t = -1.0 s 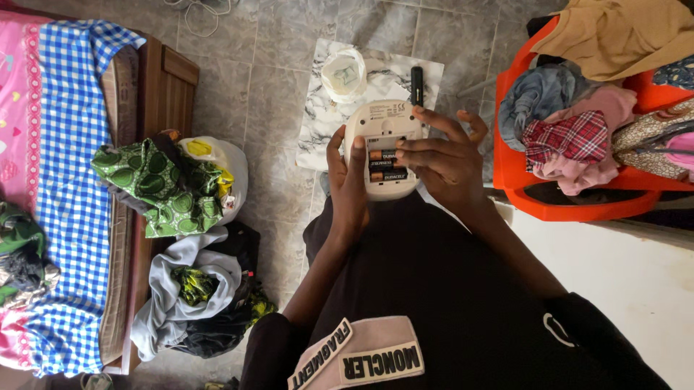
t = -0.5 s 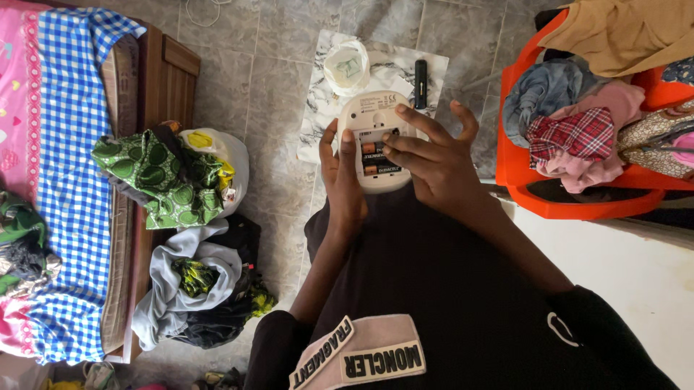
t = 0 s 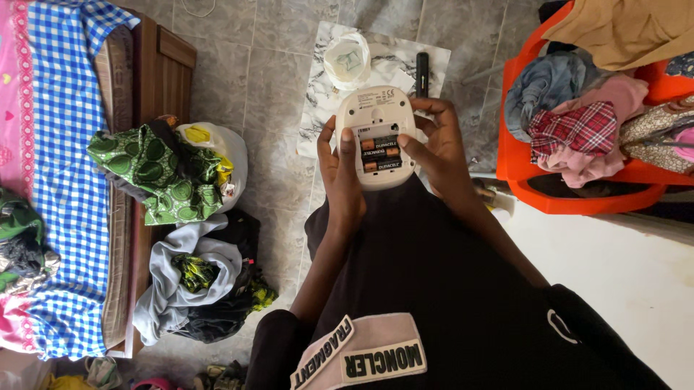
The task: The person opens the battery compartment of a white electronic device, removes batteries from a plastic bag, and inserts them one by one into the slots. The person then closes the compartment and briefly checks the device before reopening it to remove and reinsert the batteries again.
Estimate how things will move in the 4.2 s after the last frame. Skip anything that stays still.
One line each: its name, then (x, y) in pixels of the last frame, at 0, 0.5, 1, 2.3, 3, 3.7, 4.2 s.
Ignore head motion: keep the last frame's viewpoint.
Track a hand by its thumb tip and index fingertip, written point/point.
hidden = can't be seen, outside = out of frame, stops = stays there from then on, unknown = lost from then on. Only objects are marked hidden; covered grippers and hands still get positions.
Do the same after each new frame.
white electronic device: (376, 139) (364, 127) (334, 134) (314, 151) (312, 143) (322, 149) (368, 153)
small white plastic bag: (347, 61) (347, 61) (347, 61) (349, 73) (353, 75) (371, 36) (371, 36)
left hand: (345, 134)/(338, 119) (343, 124)/(329, 112) (307, 126)/(311, 124) (290, 144)/(294, 147) (289, 136)/(292, 140) (296, 142)/(297, 143) (339, 146)/(339, 138)
right hand: (401, 142)/(417, 104) (384, 136)/(399, 100) (374, 120)/(372, 108) (337, 65)/(339, 57) (343, 72)/(347, 68) (359, 81)/(358, 79) (439, 157)/(435, 132)

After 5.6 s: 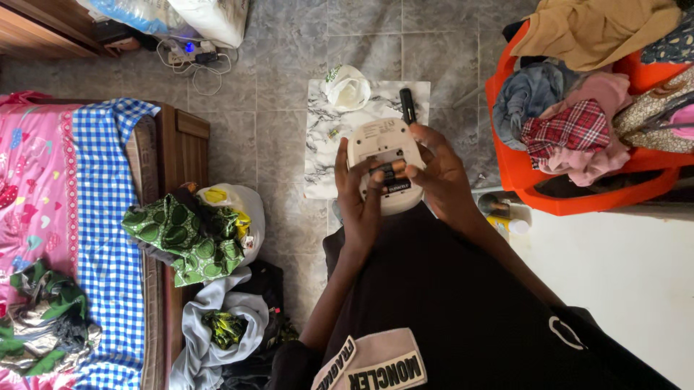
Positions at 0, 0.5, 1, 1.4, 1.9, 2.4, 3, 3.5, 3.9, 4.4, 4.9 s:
white electronic device: (386, 166) (389, 168) (387, 168) (383, 173) (380, 175) (379, 176) (382, 168) (380, 173) (385, 175) (379, 177) (348, 204)
black and copper AA battery: (388, 170) (362, 158) (368, 161) (372, 164) (377, 165) (378, 165) (379, 159) (380, 164) (384, 165) (381, 167) (343, 199)
left hand: (379, 172)/(378, 159) (358, 168)/(354, 155) (359, 171)/(352, 156) (363, 173)/(354, 159) (368, 173)/(363, 160) (366, 170)/(359, 172) (371, 168)/(361, 166) (369, 168)/(360, 172) (376, 169)/(366, 179) (369, 165)/(331, 146) (333, 195)/(332, 184)
right hand: (408, 174)/(419, 135) (409, 172)/(410, 134) (406, 173)/(408, 132) (401, 178)/(403, 135) (398, 182)/(401, 138) (397, 183)/(401, 139) (400, 177)/(407, 132) (397, 181)/(402, 137) (402, 182)/(406, 140) (399, 185)/(404, 141) (368, 203)/(364, 174)

